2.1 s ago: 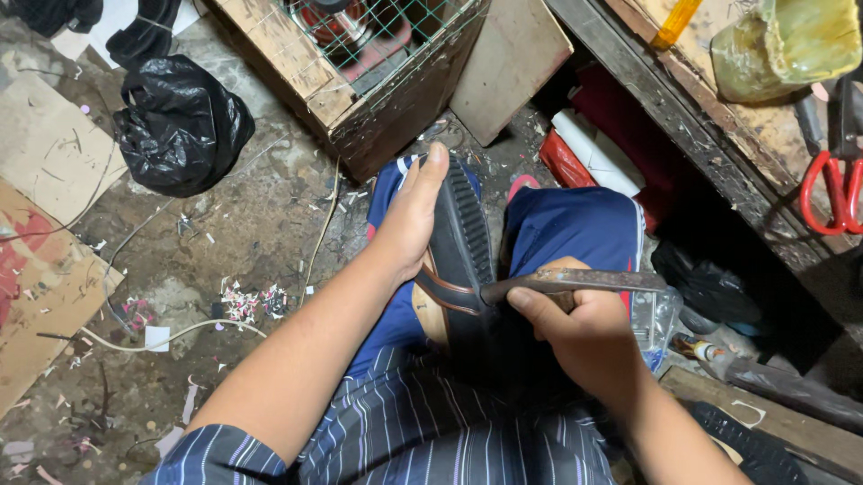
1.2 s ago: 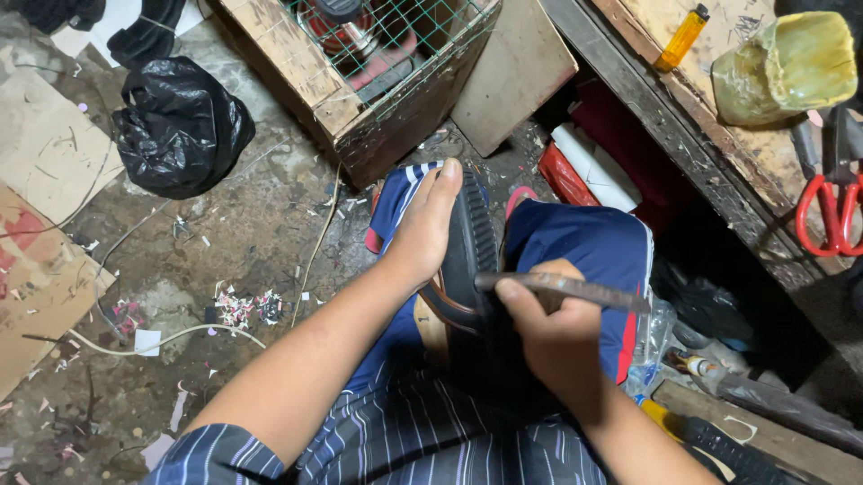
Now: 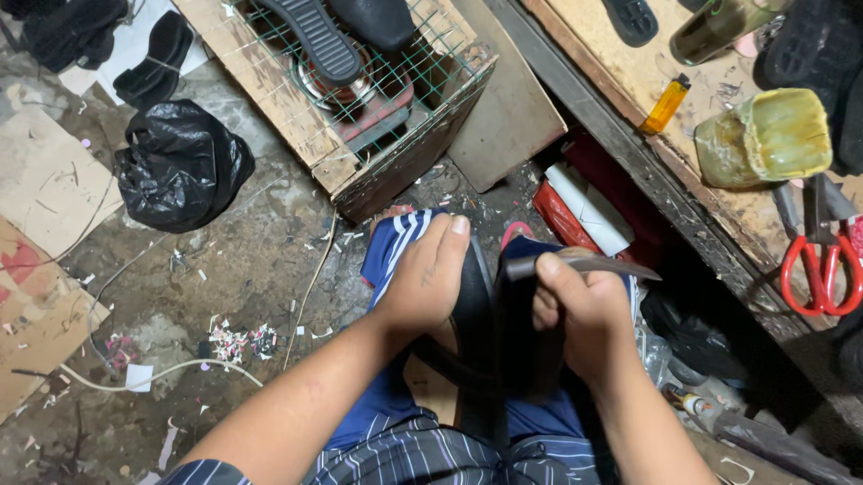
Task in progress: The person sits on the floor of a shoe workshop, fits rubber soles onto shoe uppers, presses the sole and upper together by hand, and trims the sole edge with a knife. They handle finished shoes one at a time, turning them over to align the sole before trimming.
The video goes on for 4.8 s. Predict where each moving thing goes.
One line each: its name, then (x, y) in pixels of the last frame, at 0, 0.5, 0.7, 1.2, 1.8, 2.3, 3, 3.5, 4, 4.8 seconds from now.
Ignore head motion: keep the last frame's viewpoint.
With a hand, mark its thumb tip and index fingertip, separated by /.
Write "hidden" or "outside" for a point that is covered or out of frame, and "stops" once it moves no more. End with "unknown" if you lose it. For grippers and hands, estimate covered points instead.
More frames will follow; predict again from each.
black shoe with brown strap: (465, 330) (469, 339) (464, 343) (466, 332) (532, 321) (513, 345) (460, 341) (424, 331) (436, 250) (441, 254)
metal cobbler's hammer: (580, 267) (577, 248) (577, 323) (548, 241) (669, 318) (640, 368) (641, 454) (512, 477) (546, 359) (550, 332)
left hand: (455, 223)/(459, 241) (462, 232)/(458, 251) (454, 231)/(454, 253) (454, 225)/(455, 248) (560, 392)/(529, 250) (522, 378)/(523, 286) (480, 424)/(506, 342) (415, 324)/(446, 338) (457, 265)/(461, 267) (458, 277)/(458, 247)
right hand: (528, 271)/(532, 292) (514, 270)/(527, 284) (525, 314)/(540, 328) (506, 237)/(508, 258) (626, 323)/(616, 312) (587, 383)/(592, 379) (532, 428)/(566, 430) (452, 466)/(459, 438) (495, 362)/(512, 368) (487, 330)/(506, 345)

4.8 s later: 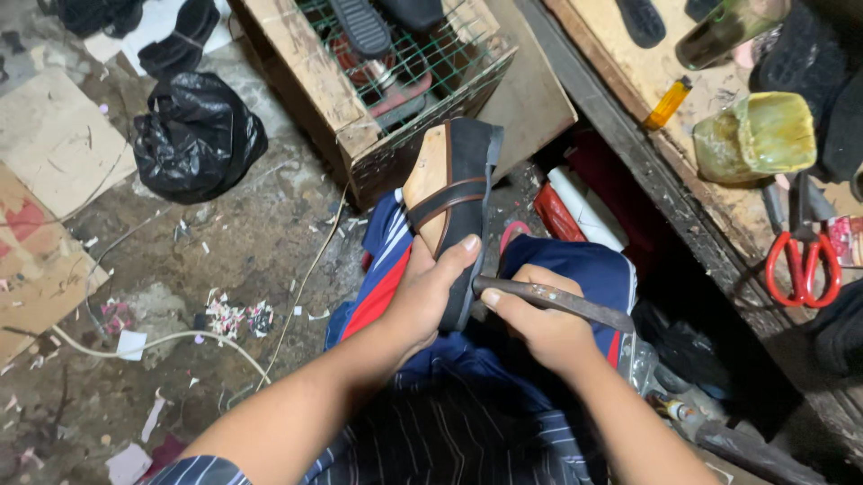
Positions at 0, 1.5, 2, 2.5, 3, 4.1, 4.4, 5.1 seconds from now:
black shoe with brown strap: (456, 218) (499, 258) (490, 261) (490, 261) (489, 260) (490, 253) (490, 253) (487, 261)
metal cobbler's hammer: (553, 299) (645, 297) (607, 261) (597, 261) (580, 242) (629, 282) (612, 256) (557, 191)
left hand: (472, 239)/(471, 215) (463, 204)/(452, 183) (462, 209)/(446, 183) (461, 211)/(442, 180) (463, 204)/(445, 182) (471, 185)/(446, 183) (470, 186)/(445, 179) (470, 192)/(449, 182)
right hand: (494, 295)/(510, 311) (599, 309)/(608, 306) (555, 295)/(577, 288) (547, 285)/(569, 280) (539, 274)/(559, 266) (577, 297)/(590, 296) (561, 277)/(570, 275) (511, 235)/(521, 231)

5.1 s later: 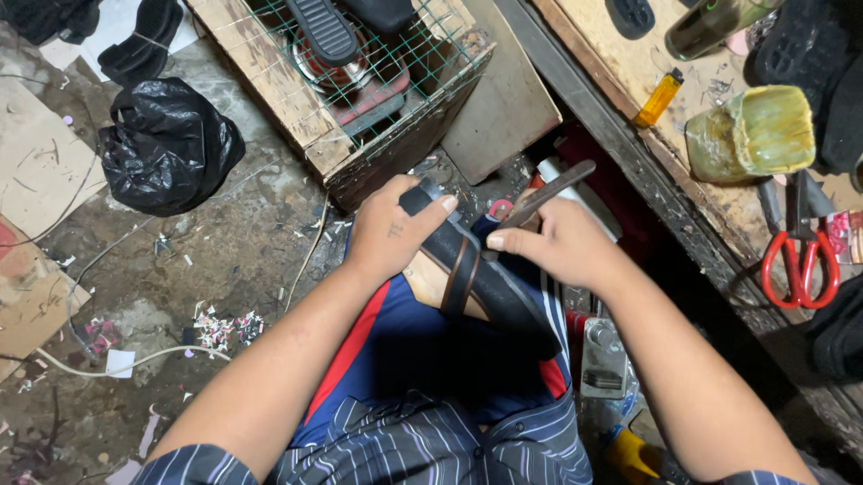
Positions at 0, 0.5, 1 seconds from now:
right hand: (496, 246)/(507, 240) (485, 235)/(501, 231) (487, 228)/(500, 223)

